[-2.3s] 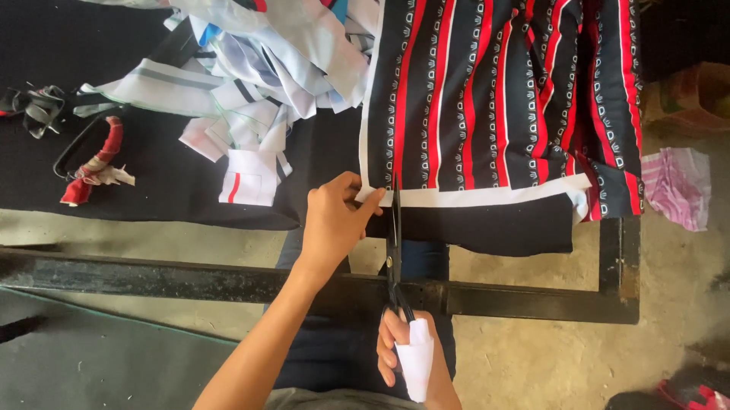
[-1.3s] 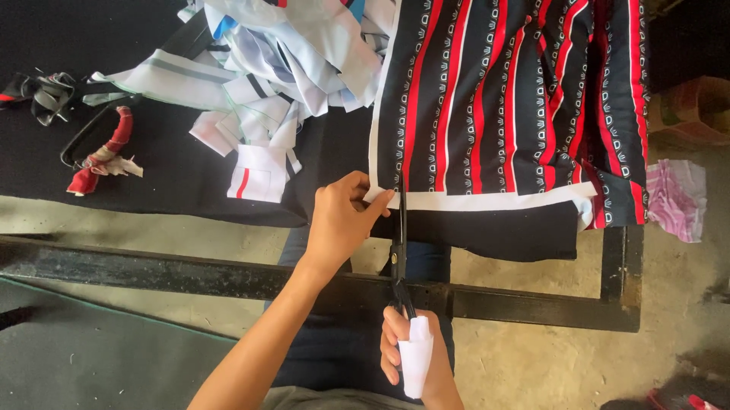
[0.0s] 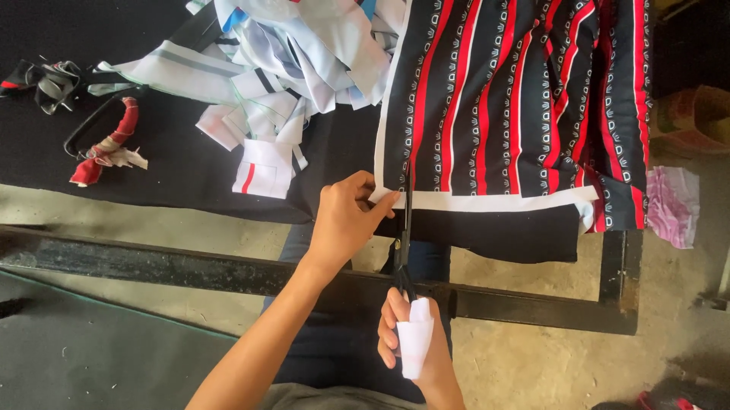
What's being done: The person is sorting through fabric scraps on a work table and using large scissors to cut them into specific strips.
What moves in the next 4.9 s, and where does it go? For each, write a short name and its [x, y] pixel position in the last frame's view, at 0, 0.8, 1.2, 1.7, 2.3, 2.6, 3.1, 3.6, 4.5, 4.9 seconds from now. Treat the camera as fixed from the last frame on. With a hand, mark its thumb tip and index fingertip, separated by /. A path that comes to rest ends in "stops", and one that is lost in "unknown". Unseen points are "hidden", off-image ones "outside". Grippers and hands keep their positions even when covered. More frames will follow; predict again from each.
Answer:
large black scissors: [403, 246] [406, 239] [407, 236] [405, 231] [404, 229] [406, 230] stops
left hand: [395, 195]/[370, 207] [386, 163]/[375, 166] [402, 166]/[382, 147] [398, 174]/[387, 158] [398, 178]/[388, 157] [399, 179]/[389, 158] [398, 181]/[389, 162] [400, 183]/[391, 164] [403, 183]/[392, 161] [405, 169]/[384, 139]
right hand: [398, 302]/[402, 325] [404, 283]/[397, 322] [408, 279]/[394, 319] [410, 274]/[397, 316] [407, 272]/[396, 313] [407, 279]/[395, 314] [406, 283]/[398, 313] [411, 280]/[397, 317] [406, 285]/[404, 309] [406, 282]/[409, 313]

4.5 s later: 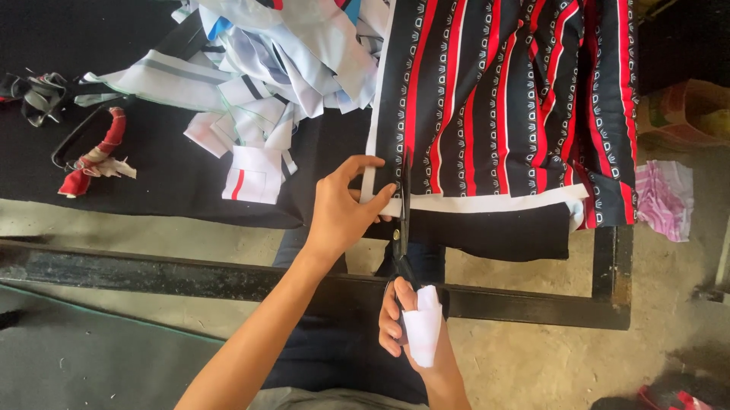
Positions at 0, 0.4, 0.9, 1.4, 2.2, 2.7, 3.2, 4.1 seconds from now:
left hand: [393, 186]/[381, 165] [394, 172]/[373, 143] [392, 181]/[374, 156] [395, 182]/[374, 159] [397, 170]/[379, 168] [397, 176]/[358, 194] [398, 180]/[361, 197] [406, 165]/[381, 164]
right hand: [400, 287]/[398, 311] [400, 285]/[404, 316] [410, 282]/[395, 319] [409, 280]/[394, 318] [410, 289]/[407, 318] [414, 284]/[400, 321] [412, 287]/[399, 323] [408, 298]/[410, 325]

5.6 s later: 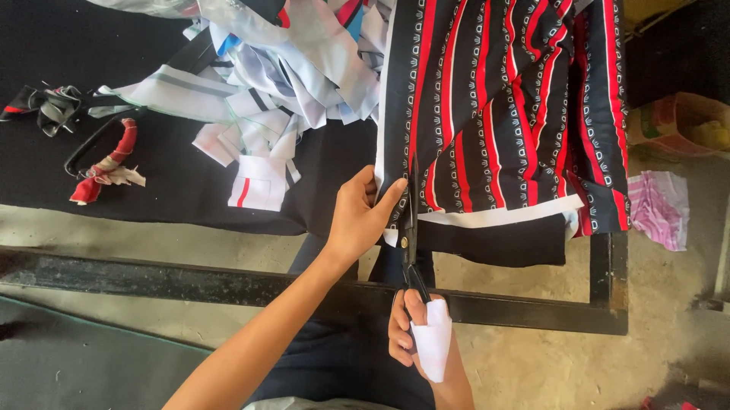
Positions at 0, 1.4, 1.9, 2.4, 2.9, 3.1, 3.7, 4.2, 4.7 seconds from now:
left hand: [403, 183]/[397, 187] [406, 185]/[397, 197] [406, 186]/[394, 201] [404, 157]/[389, 170] [396, 171]/[377, 184] [397, 173]/[379, 187] [399, 178]/[377, 179] stops
right hand: [416, 297]/[416, 325] [413, 294]/[405, 327] [411, 302]/[418, 323] [430, 310]/[417, 332] [405, 309]/[416, 331] [410, 295]/[409, 325] [415, 289]/[402, 322] [410, 286]/[405, 321] [419, 285]/[407, 320]

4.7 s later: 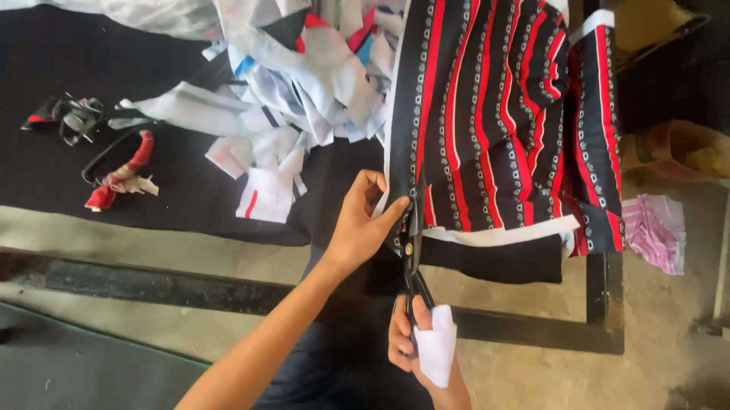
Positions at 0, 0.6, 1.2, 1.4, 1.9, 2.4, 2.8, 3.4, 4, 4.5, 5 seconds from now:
black and red striped fabric with white border: [476, 121] [490, 119] stops
left hand: [404, 198]/[382, 197] [411, 200]/[411, 185] [409, 191]/[413, 189] [410, 190]/[413, 191] [410, 193]/[413, 191] [412, 198]/[415, 191] [412, 198]/[418, 194] [405, 183]/[402, 189] [406, 189]/[407, 188] [406, 184]/[404, 195] [406, 180]/[410, 186]
right hand: [418, 299]/[405, 334] [413, 304]/[393, 333] [412, 298]/[398, 333] [405, 301]/[413, 330] [403, 306]/[404, 329] [410, 308]/[412, 329] [416, 300]/[411, 321] [401, 312]/[410, 334] [418, 302]/[400, 327] [403, 303]/[407, 330] [413, 302]/[399, 331]

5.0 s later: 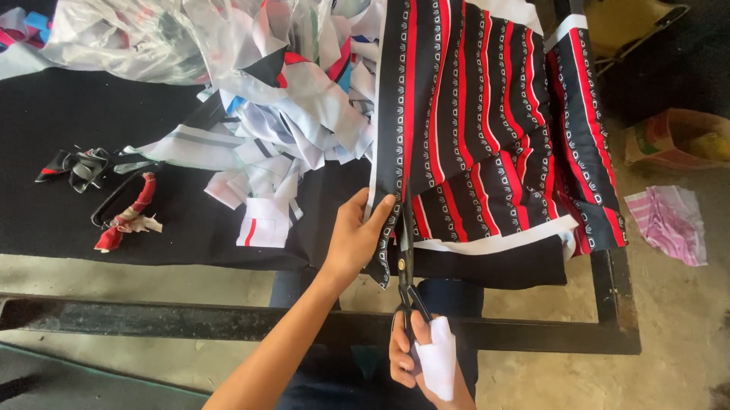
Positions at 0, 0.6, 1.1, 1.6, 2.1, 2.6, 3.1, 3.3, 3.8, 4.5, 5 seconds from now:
large black scissors: [405, 264] [407, 262] [407, 259] [409, 258] [413, 261] [412, 260] [413, 255] stops
left hand: [392, 197]/[398, 202] [396, 204]/[399, 209] [398, 207]/[399, 214] [399, 209]/[397, 220] [396, 178]/[393, 197] [399, 177]/[378, 204] [401, 184]/[378, 206] [401, 184]/[376, 207] [400, 184]/[395, 200] [401, 184]/[397, 200] [400, 187]/[401, 197]
right hand: [415, 317]/[404, 348] [418, 316]/[406, 344] [412, 313]/[408, 341] [415, 314]/[410, 339] [443, 333]/[425, 341] [438, 325]/[426, 338] [419, 314]/[423, 338] [422, 313]/[422, 337] [428, 307]/[415, 338] [427, 321]/[430, 339] [432, 321]/[437, 334]

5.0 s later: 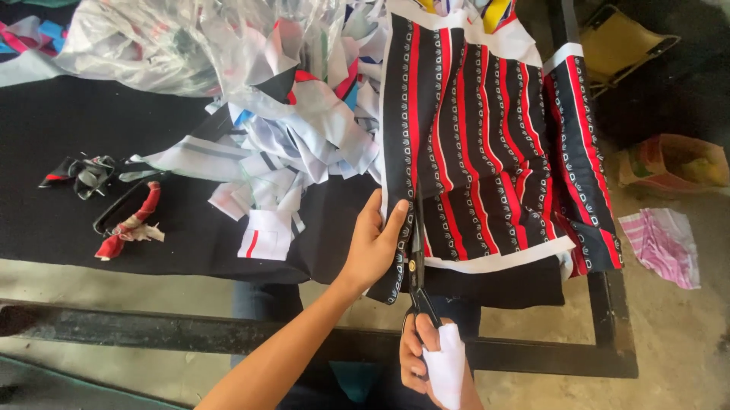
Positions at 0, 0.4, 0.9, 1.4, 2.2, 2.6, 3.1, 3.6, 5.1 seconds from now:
left hand: [403, 203]/[404, 213] [409, 205]/[415, 203] [411, 209]/[402, 224] [400, 197]/[379, 222] [404, 204]/[388, 212] [404, 194]/[404, 208] [403, 195]/[404, 201] stops
right hand: [432, 337]/[436, 350] [423, 319]/[418, 346] [431, 315]/[419, 345] [418, 316]/[416, 345] [426, 317]/[428, 344] [434, 326]/[423, 344] [428, 314]/[416, 344] [428, 310]/[417, 340] [421, 335]/[425, 351]

